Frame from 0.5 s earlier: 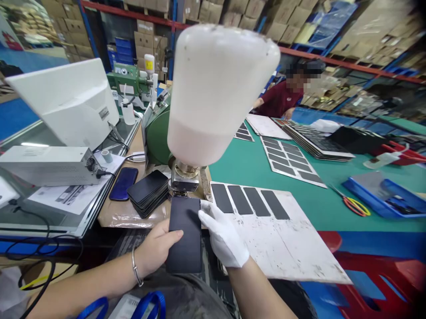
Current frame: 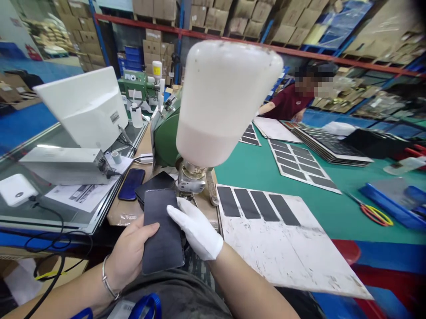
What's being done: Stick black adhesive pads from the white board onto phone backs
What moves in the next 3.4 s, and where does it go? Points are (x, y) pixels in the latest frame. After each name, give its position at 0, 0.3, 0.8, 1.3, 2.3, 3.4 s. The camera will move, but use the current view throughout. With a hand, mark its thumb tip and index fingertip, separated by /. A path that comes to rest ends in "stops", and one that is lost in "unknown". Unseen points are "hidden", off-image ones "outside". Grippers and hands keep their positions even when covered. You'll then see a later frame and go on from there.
black rectangular phone back panel: (162, 229) (155, 246) (215, 214) (146, 202) (192, 229) (238, 248)
left hand: (162, 222)/(167, 209) (158, 242)/(166, 243) (194, 207)/(189, 217) (129, 198)/(126, 206) (168, 199)/(182, 195) (165, 190)/(157, 185)
right hand: (168, 205)/(163, 203) (158, 217)/(164, 211) (234, 214)/(228, 210) (170, 202)/(162, 197) (190, 212)/(187, 206) (241, 228)/(252, 218)

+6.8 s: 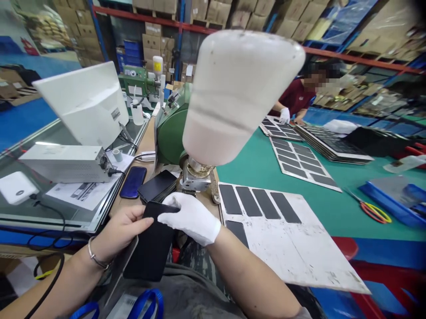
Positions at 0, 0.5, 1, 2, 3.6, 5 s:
black rectangular phone back panel: (152, 241) (221, 212) (150, 201) (195, 226) (262, 248) (262, 248)
black rectangular phone back panel: (120, 271) (170, 245) (79, 241) (135, 229) (171, 255) (214, 208)
left hand: (154, 218)/(161, 215) (201, 209)/(194, 217) (124, 198)/(119, 216) (165, 192)/(188, 191) (192, 228)/(193, 239) (202, 213)/(199, 223)
right hand: (159, 217)/(164, 212) (237, 209)/(232, 208) (173, 199)/(167, 196) (195, 212)/(189, 204) (188, 245)/(187, 245) (237, 206)/(239, 225)

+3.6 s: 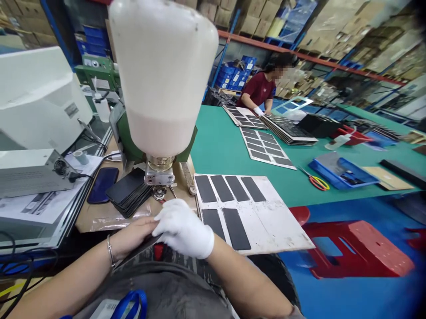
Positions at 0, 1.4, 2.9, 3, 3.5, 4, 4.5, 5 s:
black rectangular phone back panel: (138, 251) (177, 197) (96, 233) (101, 239) (182, 201) (117, 198) (126, 231) (164, 217)
left hand: (161, 220)/(164, 231) (166, 204)/(164, 214) (104, 203)/(113, 197) (112, 212)/(120, 210) (165, 200)/(156, 211) (97, 195)/(92, 206) (113, 227)/(112, 237) (145, 190)/(154, 200)
right hand: (155, 238)/(154, 239) (200, 192)/(203, 209) (108, 200)/(115, 206) (110, 211)/(121, 207) (202, 197)/(202, 197) (142, 194)/(139, 192) (141, 228)/(145, 210) (164, 201)/(163, 196)

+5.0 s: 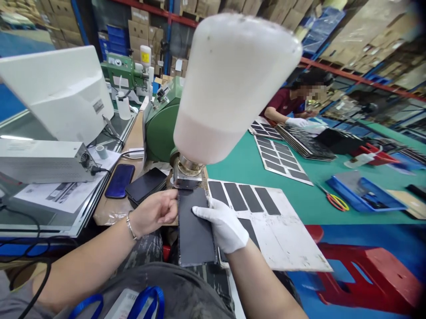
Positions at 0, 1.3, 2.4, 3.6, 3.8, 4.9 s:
black rectangular phone back panel: (196, 226) (270, 243) stops
black rectangular phone back panel: hidden hidden (195, 224) (151, 211) (179, 237) (185, 220)
black rectangular phone back panel: hidden hidden (137, 240) (123, 264) (144, 253) hidden
left hand: (174, 195)/(181, 206) (159, 188)/(149, 184) (151, 213)/(163, 225) (144, 220)/(141, 218) (179, 217)/(180, 215) unknown
right hand: (194, 208)/(189, 202) (269, 218)/(276, 212) (210, 215)/(219, 219) (183, 205)/(172, 208) (212, 206)/(193, 208) (198, 208)/(202, 206)

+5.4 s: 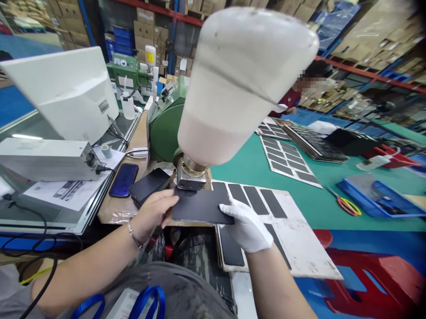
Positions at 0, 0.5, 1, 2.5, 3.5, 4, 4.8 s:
black rectangular phone back panel: (202, 206) (130, 212) (197, 233) (296, 250) stops
black rectangular phone back panel: (141, 250) (63, 272) (142, 230) (147, 256) (220, 208) (131, 203) (202, 229)
left hand: (180, 196)/(174, 207) (105, 210)/(107, 219) (178, 199)/(189, 207) (169, 238)/(175, 219) (202, 217)/(205, 209) (113, 212)/(110, 210) (204, 204)/(208, 207)
right hand: (218, 204)/(215, 200) (156, 207)/(152, 204) (193, 221)/(187, 211) (286, 232)/(293, 219) (235, 208)/(243, 233) (152, 201)/(149, 212) (221, 202)/(204, 195)

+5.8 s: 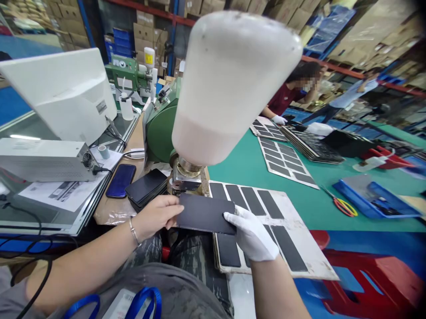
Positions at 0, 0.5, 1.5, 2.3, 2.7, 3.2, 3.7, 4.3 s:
black rectangular phone back panel: (205, 214) (150, 201) (199, 229) (230, 220) (323, 250) (313, 250) stops
black rectangular phone back panel: (146, 185) (146, 185) (146, 185) (146, 185) (146, 185) (146, 185) (156, 181) (174, 217)
right hand: (223, 211)/(217, 206) (174, 199)/(172, 200) (198, 211)/(193, 205) (227, 218)/(222, 209) (314, 241)/(316, 225) (260, 211)/(265, 198) (182, 228)/(179, 215) (192, 224)/(181, 234)

